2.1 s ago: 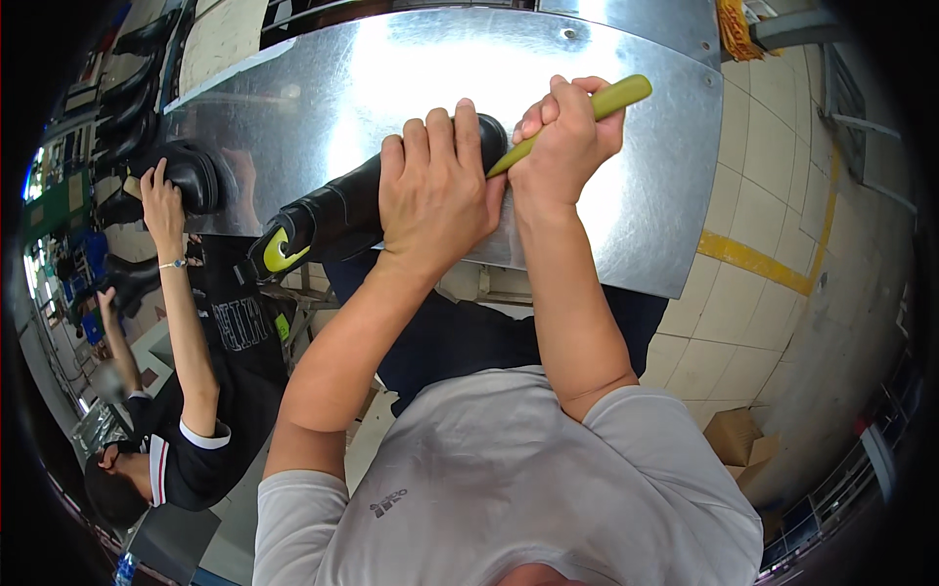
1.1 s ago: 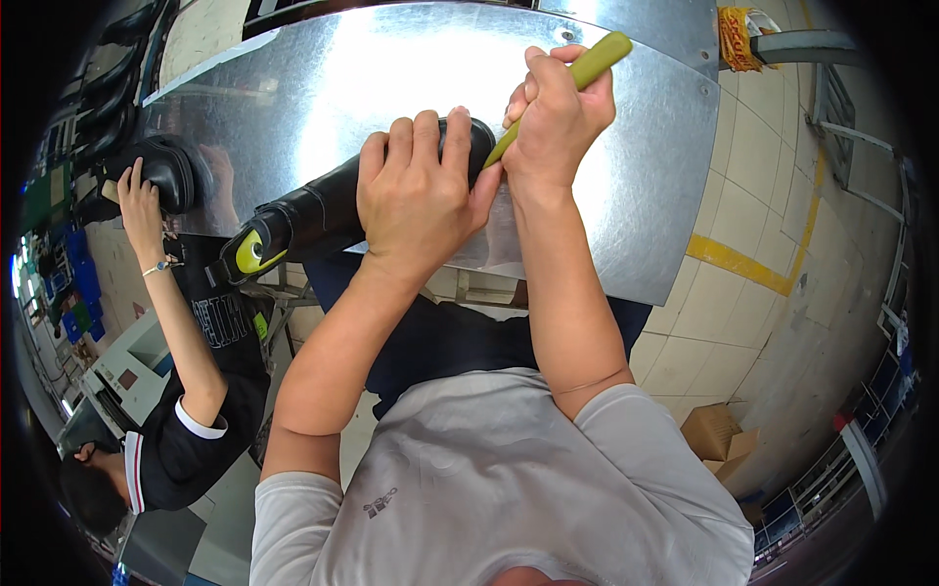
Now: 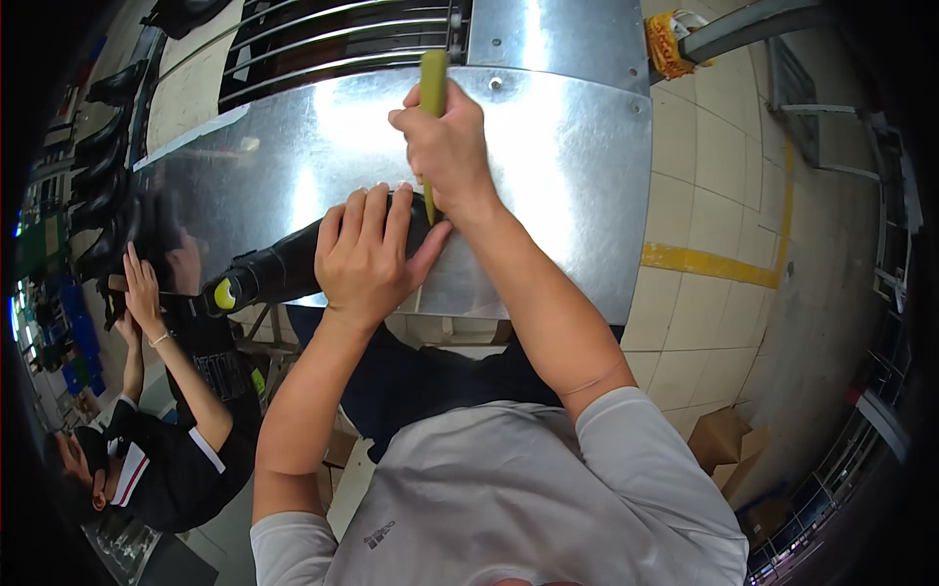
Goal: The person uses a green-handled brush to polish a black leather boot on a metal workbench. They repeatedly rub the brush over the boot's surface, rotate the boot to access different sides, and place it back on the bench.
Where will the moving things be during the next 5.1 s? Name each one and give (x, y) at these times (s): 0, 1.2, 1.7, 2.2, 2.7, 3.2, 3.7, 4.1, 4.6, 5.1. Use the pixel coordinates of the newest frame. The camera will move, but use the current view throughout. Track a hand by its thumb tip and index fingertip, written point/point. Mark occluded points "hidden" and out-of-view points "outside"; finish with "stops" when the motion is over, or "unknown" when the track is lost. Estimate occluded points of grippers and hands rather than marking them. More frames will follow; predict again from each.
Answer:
green-handled brush tool: (433, 132) (424, 124) (350, 141) (358, 127) (487, 165) (457, 140) (445, 121) (447, 126) (470, 154) (491, 177)
black leather boot: (315, 256) (312, 250) (302, 248) (307, 242) (309, 245) (324, 242) (326, 252) (352, 266) (359, 278) (362, 277)
left hand: (435, 220)/(403, 188) (429, 242)/(380, 199) (423, 256)/(381, 208) (426, 251)/(377, 203) (371, 282)/(324, 254) (298, 286)/(250, 231) (309, 310)/(275, 252) (346, 327)/(321, 304) (365, 333)/(339, 314) (377, 327)/(346, 303)
right hand: (393, 114)/(411, 108) (379, 110)/(391, 104) (311, 160)/(318, 150) (325, 148)/(326, 149) (491, 110)/(456, 113) (421, 104)/(406, 123) (416, 79)/(409, 111) (414, 80)/(416, 118) (447, 101)/(444, 143) (476, 126)/(471, 162)

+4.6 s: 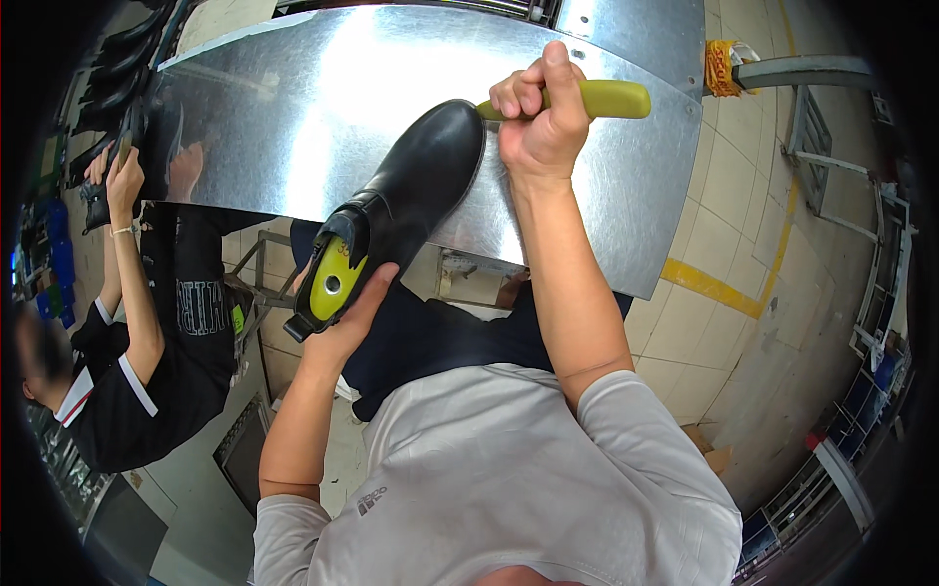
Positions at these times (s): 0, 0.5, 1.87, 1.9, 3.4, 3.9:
green-handled brush tool: (565, 101) (573, 131) (562, 73) (590, 79) (611, 117) (609, 114)
left hand: (392, 268)/(366, 243) (412, 261)/(383, 228) outside outside outside outside
right hand: (561, 48)/(539, 86) (575, 79)/(556, 112) (573, 45)/(559, 49) (581, 46)/(568, 50) (605, 93)/(599, 94) (600, 88)/(596, 91)

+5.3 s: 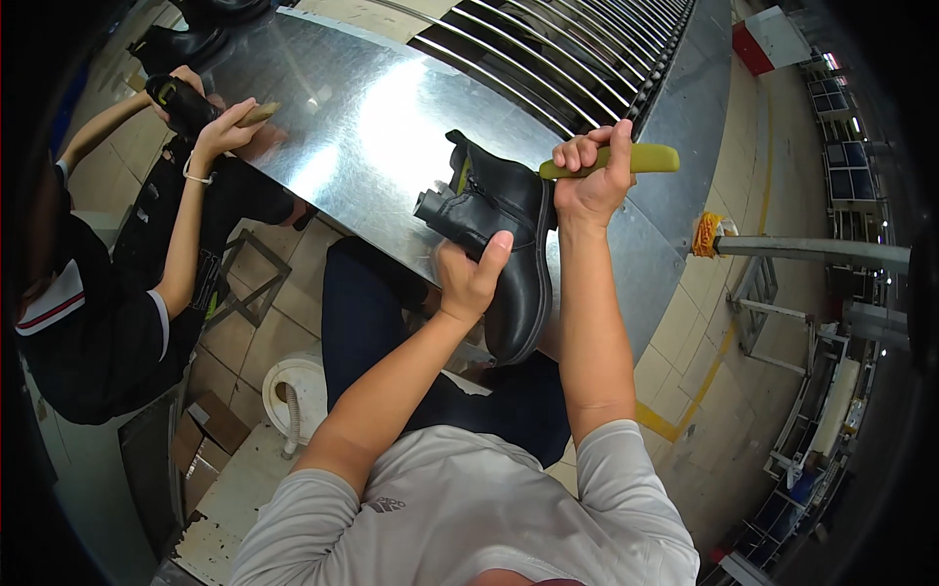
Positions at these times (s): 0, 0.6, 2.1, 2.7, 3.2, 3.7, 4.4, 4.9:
green-handled brush tool: (609, 161) (608, 238) (589, 316) (600, 316) (552, 295) (528, 243) (525, 232) (524, 239)
black leather boot: (499, 234) (514, 232) (516, 269) (489, 275) (471, 331) (490, 292) (477, 296) (369, 274)
left hand: (505, 237)/(502, 241) (497, 235)/(497, 240) (498, 230)/(500, 231) (482, 224)/(486, 215) (381, 330)/(364, 272) (398, 338)/(377, 278) (389, 336)/(391, 302) (390, 336)/(393, 306)
right hand: (629, 124)/(598, 141) (594, 205)/(576, 215) (590, 289)/(590, 275) (613, 279)/(604, 265) (553, 258)/(532, 262) (535, 199)/(514, 210) (532, 191)/(520, 211) (539, 202)/(517, 216)

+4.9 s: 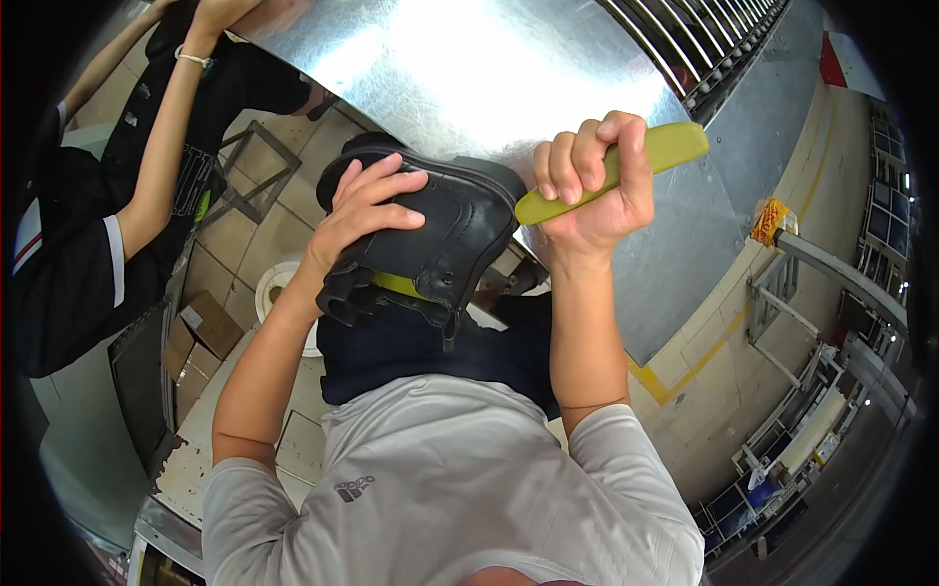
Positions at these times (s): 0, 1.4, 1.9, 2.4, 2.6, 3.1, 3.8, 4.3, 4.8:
green-handled brush tool: (612, 171) (714, 291) (716, 253) (639, 113) (605, 77) (542, 36) (401, 23) (660, 197) (541, 256)
black leather boot: (425, 227) (554, 247) (529, 240) (526, 223) (533, 217) (536, 218) (541, 211) (559, 202) (539, 167)
left hand: (407, 262)/(416, 222) (525, 290)/(562, 258) (515, 290)/(554, 281) (520, 286)/(571, 293) (529, 292)/(578, 294) (539, 285)/(582, 294) (553, 282)/(588, 288) (539, 212)/(555, 148) (610, 86)/(610, 73)
right hand: (641, 131)/(611, 139) (710, 258)/(700, 255) (694, 224)/(683, 226) (582, 90)/(585, 105) (541, 61)/(552, 73) (470, 31)/(491, 43) (356, 40)/(380, 45) (628, 172)/(627, 154) (507, 228)/(563, 189)

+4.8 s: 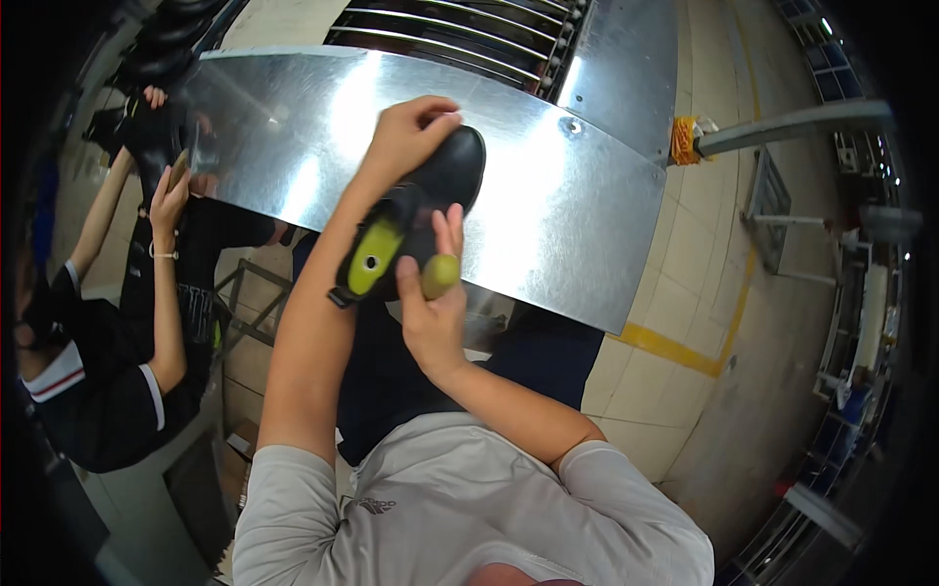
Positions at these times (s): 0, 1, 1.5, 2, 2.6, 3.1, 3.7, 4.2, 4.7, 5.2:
green-handled brush tool: (440, 272) (434, 430) (441, 416) (475, 213) (390, 297) (457, 206) (448, 190) (403, 262) (456, 206) (415, 184)
black leather boot: (418, 208) (353, 356) (373, 344) (393, 335) (383, 350) (394, 333) (392, 331) (389, 339) (397, 336) (399, 332)
left hand: (450, 118)/(452, 108) (314, 368)/(331, 302) (365, 292)/(384, 272) (393, 274)/(399, 265) (389, 274)/(392, 265) (392, 273)/(393, 266) (400, 274)/(399, 265) (400, 276)/(397, 263) (389, 269)/(395, 265) (399, 272)/(399, 262)
right hand: (401, 261)/(435, 215) (409, 435)/(395, 421) (414, 420)/(401, 404) (470, 183)/(451, 182) (373, 262)/(378, 258) (455, 173)/(438, 194) (441, 166)/(433, 187) (370, 254)/(383, 242) (444, 188)/(434, 212) (381, 171)/(388, 190)

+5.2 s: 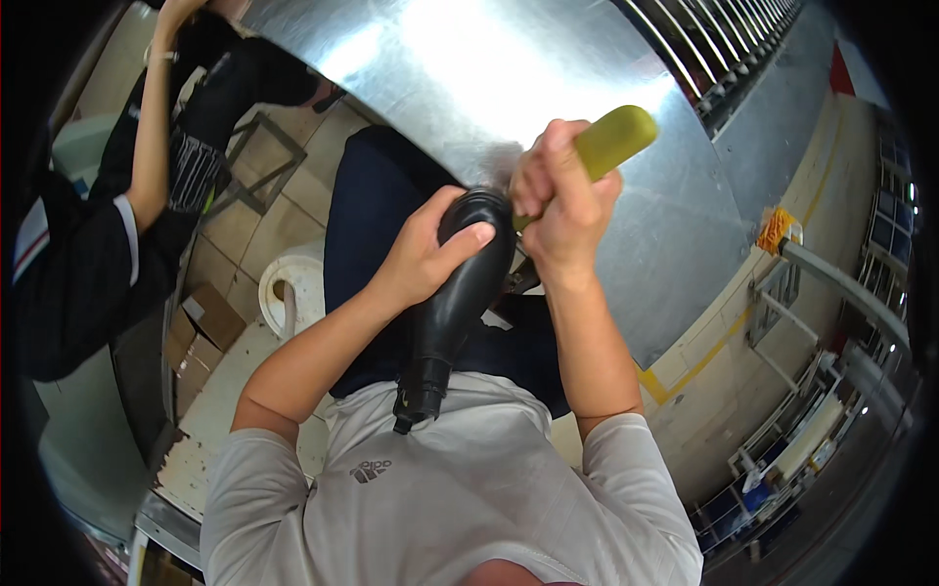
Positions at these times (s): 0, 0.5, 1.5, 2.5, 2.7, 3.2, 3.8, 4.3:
green-handled brush tool: (587, 161) (542, 128) (485, 105) (398, 170) (411, 126) (561, 152) (569, 173) (554, 203)
black leather boot: (458, 297) (452, 309) (458, 305) (459, 317) (458, 314) (458, 307) (453, 310) (450, 314)
left hand: (488, 231)/(484, 212) (499, 235)/(494, 210) (500, 229)/(495, 207) (507, 234)/(506, 193) (510, 231)/(499, 196) (506, 234)/(495, 209) stops
right hand: (555, 121)/(542, 143) (501, 111)/(501, 130) (419, 128)/(433, 142) (377, 237)/(404, 215) (384, 157)/(402, 165) (613, 108)/(532, 135) (575, 136)/(536, 144) (523, 212)/(517, 205)

